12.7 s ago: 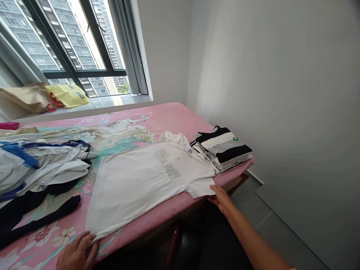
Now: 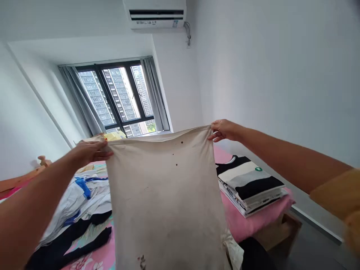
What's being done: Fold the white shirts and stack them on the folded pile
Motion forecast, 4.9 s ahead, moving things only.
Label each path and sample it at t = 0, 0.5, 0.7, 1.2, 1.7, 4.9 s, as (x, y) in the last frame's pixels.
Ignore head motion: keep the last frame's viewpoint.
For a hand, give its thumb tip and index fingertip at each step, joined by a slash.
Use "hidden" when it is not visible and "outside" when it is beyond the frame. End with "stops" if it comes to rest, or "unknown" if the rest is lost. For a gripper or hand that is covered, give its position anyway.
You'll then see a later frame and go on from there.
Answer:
white printed T-shirt: (168, 206) (170, 133) (166, 170) (171, 218) (174, 215) hidden
left hand: (111, 138)/(108, 145) (114, 119)/(114, 122) unknown
right hand: (208, 128)/(210, 127) (216, 108)/(217, 108) (212, 175)/(214, 178) (228, 268)/outside (224, 267)/outside unknown

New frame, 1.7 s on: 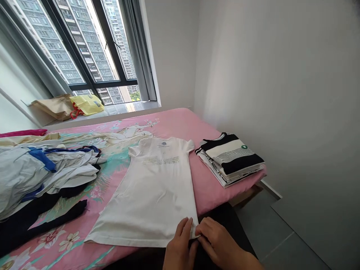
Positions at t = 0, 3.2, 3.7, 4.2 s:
white printed T-shirt: (155, 191) hidden (129, 165) (148, 160)

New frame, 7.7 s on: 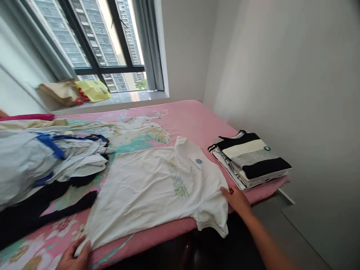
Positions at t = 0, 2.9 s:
right hand: (222, 188)/(225, 192) (226, 235)/(221, 225)

